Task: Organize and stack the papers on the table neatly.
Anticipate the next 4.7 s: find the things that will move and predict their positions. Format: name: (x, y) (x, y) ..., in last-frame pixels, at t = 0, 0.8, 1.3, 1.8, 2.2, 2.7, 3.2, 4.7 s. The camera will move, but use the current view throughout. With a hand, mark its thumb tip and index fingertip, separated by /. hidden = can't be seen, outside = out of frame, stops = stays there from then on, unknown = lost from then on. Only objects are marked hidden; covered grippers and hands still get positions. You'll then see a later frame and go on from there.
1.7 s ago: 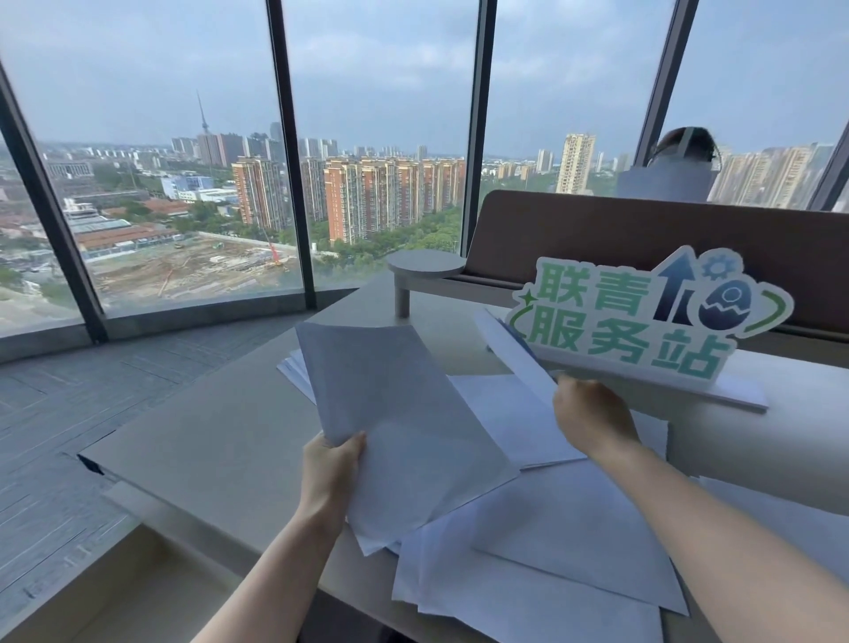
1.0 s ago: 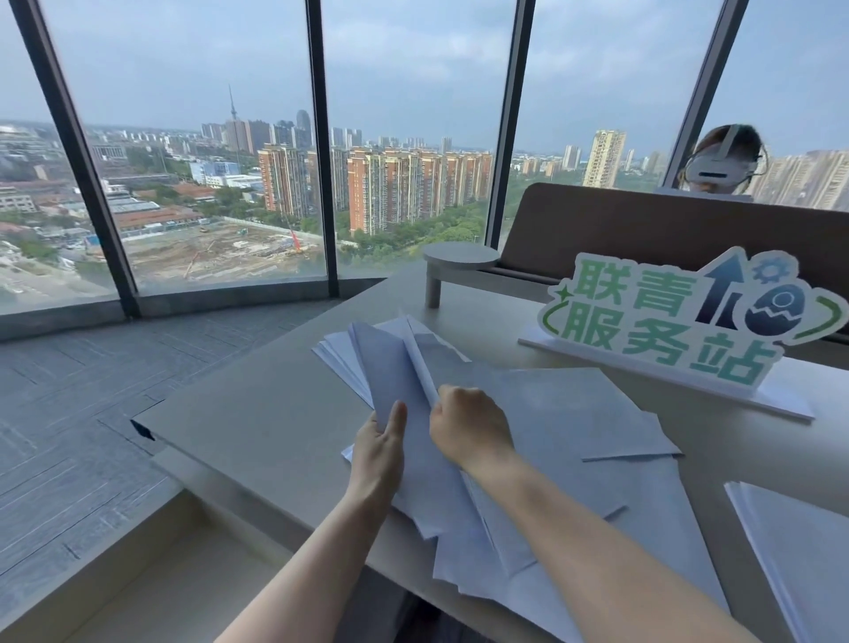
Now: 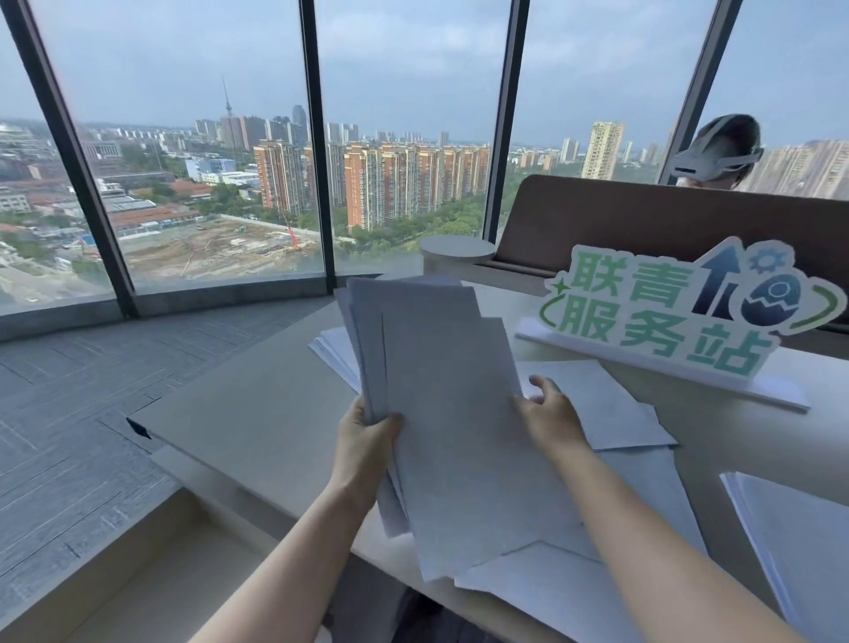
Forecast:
white paper stack: (451, 418) (485, 360) (405, 354) (376, 399) (370, 401) (390, 396) (401, 409) (416, 422)
blank white paper sheets: (594, 404) (594, 404) (594, 404) (562, 411) (565, 407) (573, 399) (449, 432) hidden
left hand: (402, 427)/(405, 402) (438, 397)/(436, 397) (371, 393)/(374, 391) (344, 427)/(348, 419) (341, 429)/(345, 421) (354, 425)/(362, 418) (380, 434)/(392, 423) (368, 440)/(365, 410)
right hand: (514, 396)/(529, 378) (542, 400)/(535, 389) (561, 418)/(550, 404) (549, 463)/(518, 434) (557, 426)/(527, 403) (553, 365)/(555, 369) (461, 363)/(454, 361) (584, 492)/(592, 459)

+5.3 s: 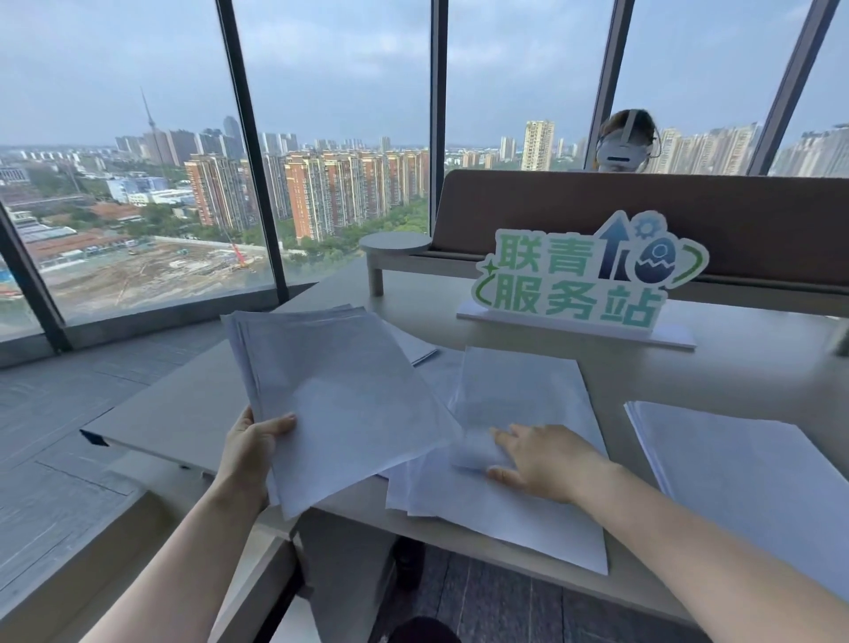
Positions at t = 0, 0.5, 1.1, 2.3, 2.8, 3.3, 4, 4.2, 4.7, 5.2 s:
white paper stack: (342, 400) (338, 409) (332, 408) (335, 411) (362, 419) (348, 470) (373, 436) (380, 400) (394, 330) (414, 326)
blank white paper sheets: (524, 411) (521, 418) (495, 450) (486, 424) (441, 349) (345, 414) (358, 434) hidden hidden hidden
left hand: (297, 423)/(292, 396) (292, 432)/(285, 406) (290, 434)/(284, 410) (289, 437)/(284, 414) (311, 444)/(309, 418) (293, 412)/(316, 421) (320, 448)/(320, 410) (330, 419)/(324, 382) (358, 372)/(352, 369) (385, 382)/(380, 385)
right hand: (490, 467)/(498, 432) (548, 449)/(501, 426) (490, 491)/(476, 485) (543, 436)/(516, 409) (499, 366)/(473, 329) (401, 448)/(364, 410) (414, 428)/(429, 393) (433, 392)/(460, 377) (458, 348)/(464, 352) (494, 370)/(485, 366)

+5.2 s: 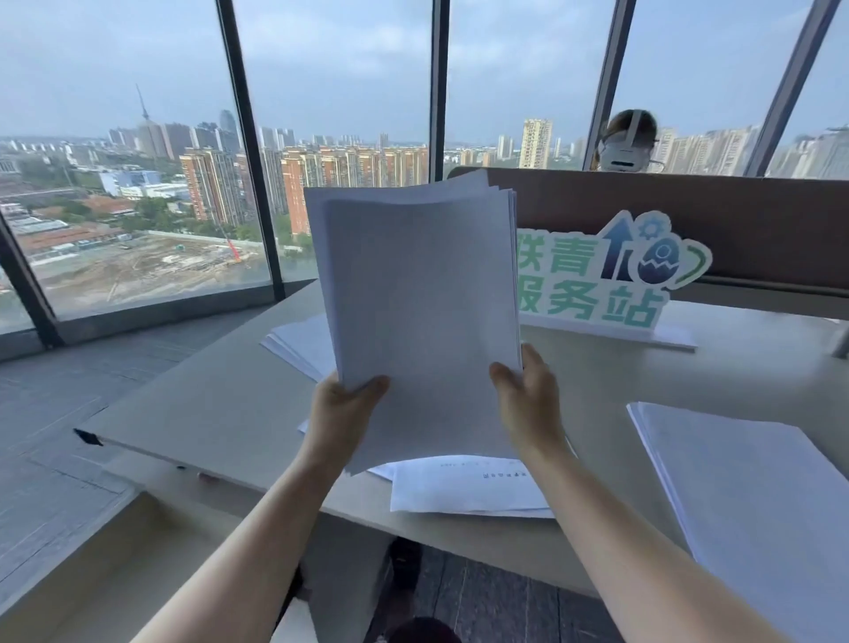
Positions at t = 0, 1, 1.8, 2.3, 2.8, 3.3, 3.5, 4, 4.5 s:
white paper stack: (418, 325) (780, 469) (804, 529) (746, 492) stops
paper stack with printed sheet: (478, 480) (478, 480) (478, 480) (478, 480) (495, 433) (476, 429) (484, 430) (494, 425) (517, 345)
left hand: (389, 381)/(384, 384) (705, 482)/(701, 463) (723, 526)/(695, 494) (649, 469)/(630, 441) (450, 426)/(421, 398) (407, 420)/(365, 408) (422, 421)/(377, 413) (457, 440)/(449, 418) (466, 397)/(461, 377)
right hand: (499, 370)/(491, 366) outside outside (735, 465)/(734, 451) (526, 459)/(550, 422) (498, 446)/(527, 409) (501, 444)/(524, 411) (531, 426)/(541, 406) (568, 379)/(570, 375)

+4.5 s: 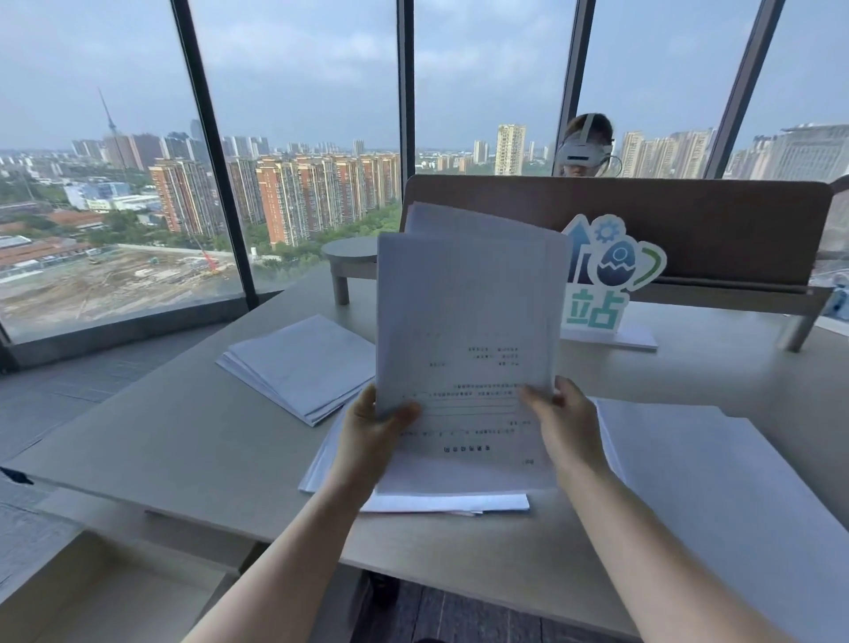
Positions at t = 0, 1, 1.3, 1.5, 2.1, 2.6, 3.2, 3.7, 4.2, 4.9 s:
paper stack with printed sheet: (467, 358) (295, 363) (258, 392) (256, 411) (246, 421) (248, 419) (328, 435) (326, 473) (318, 511) (349, 454)
blank white paper sheets: (444, 499) (444, 499) (426, 424) (424, 426) (438, 425) (409, 411) (458, 353) (375, 419) (349, 441) (355, 449)
left hand: (420, 413)/(413, 393) (267, 403)/(267, 406) (228, 431)/(227, 434) (221, 446)/(222, 446) (218, 456)/(216, 454) (217, 455)/(214, 452) (278, 470)/(286, 458) (283, 465)/(293, 461) (280, 431)/(302, 448) (306, 473)/(305, 450)
right hand: (524, 389)/(526, 385) (409, 475)/(405, 448) (382, 517)/(387, 474) (390, 504)/(393, 473) (416, 478)/(390, 442) (459, 430)/(447, 433) (499, 356)/(490, 330) (400, 465)/(365, 429) (371, 506)/(333, 482) (417, 432)/(425, 411)

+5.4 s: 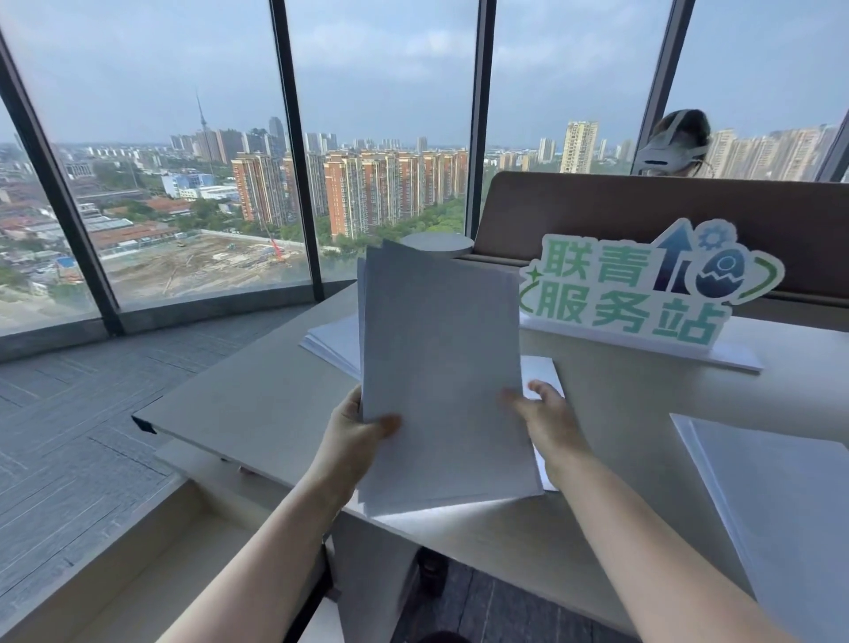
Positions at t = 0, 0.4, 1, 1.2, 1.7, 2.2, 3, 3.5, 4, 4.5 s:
paper stack with printed sheet: (444, 382) (473, 347) (564, 333) (596, 344) (610, 360) (661, 377) (617, 490) (613, 462) (602, 367) (566, 413)
blank white paper sheet: (541, 384) (541, 384) (541, 384) (502, 450) (486, 398) (494, 327) (610, 425) (606, 453) hidden hidden
left hand: (406, 429)/(400, 394) (431, 410)/(422, 401) (464, 469)/(450, 419) (485, 483)/(470, 439) (474, 451)/(486, 430) (451, 364)/(453, 382) (554, 461)/(579, 438) (559, 500)/(587, 470) (536, 413)/(509, 393) (480, 405)/(486, 409)
right hand: (499, 390)/(515, 381) (522, 399)/(516, 384) (621, 372)/(614, 381) (657, 387)/(656, 401) (675, 405)/(672, 411) (730, 422)/(721, 411) (693, 480)/(674, 477) (664, 483)/(663, 482) (669, 420)/(654, 391) (618, 438)/(613, 407)

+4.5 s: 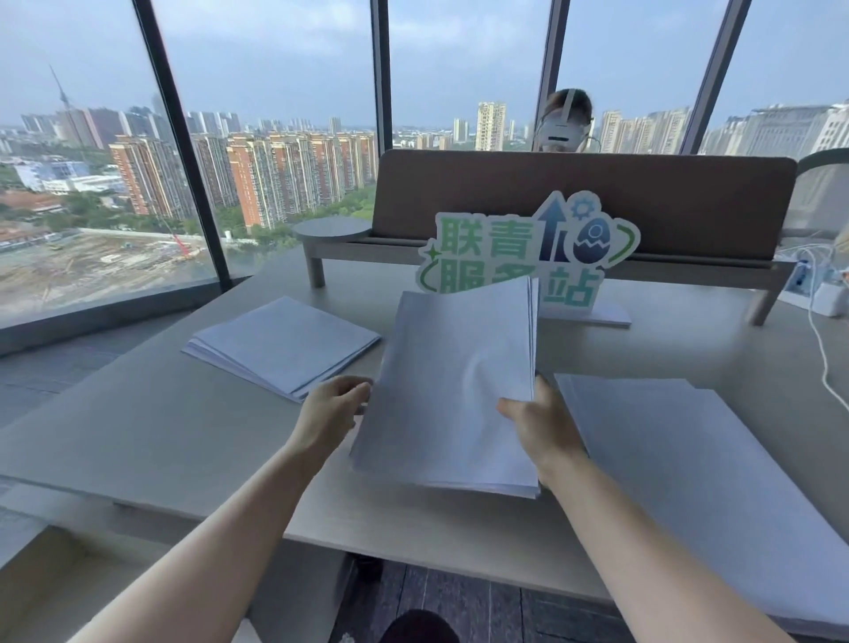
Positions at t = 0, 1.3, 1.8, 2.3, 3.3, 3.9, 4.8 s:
paper stack with printed sheet: (454, 387) (425, 402) (426, 404) (417, 402) (459, 422) (458, 401) (468, 324)
fanned white paper pile: (283, 345) (283, 334) (280, 333) (283, 331) (448, 369) (456, 392) hidden
left hand: (370, 391)/(379, 394) (308, 380)/(301, 366) (292, 368)/(290, 368) (277, 356)/(287, 365) (375, 411)/(393, 400) (370, 436)/(407, 429) (416, 352)/(406, 333)
right hand: (501, 404)/(496, 376) (475, 410)/(470, 391) (472, 410)/(468, 392) (467, 409)/(461, 391) (537, 372)/(501, 385) (507, 412)/(500, 407) (513, 363)/(514, 336)

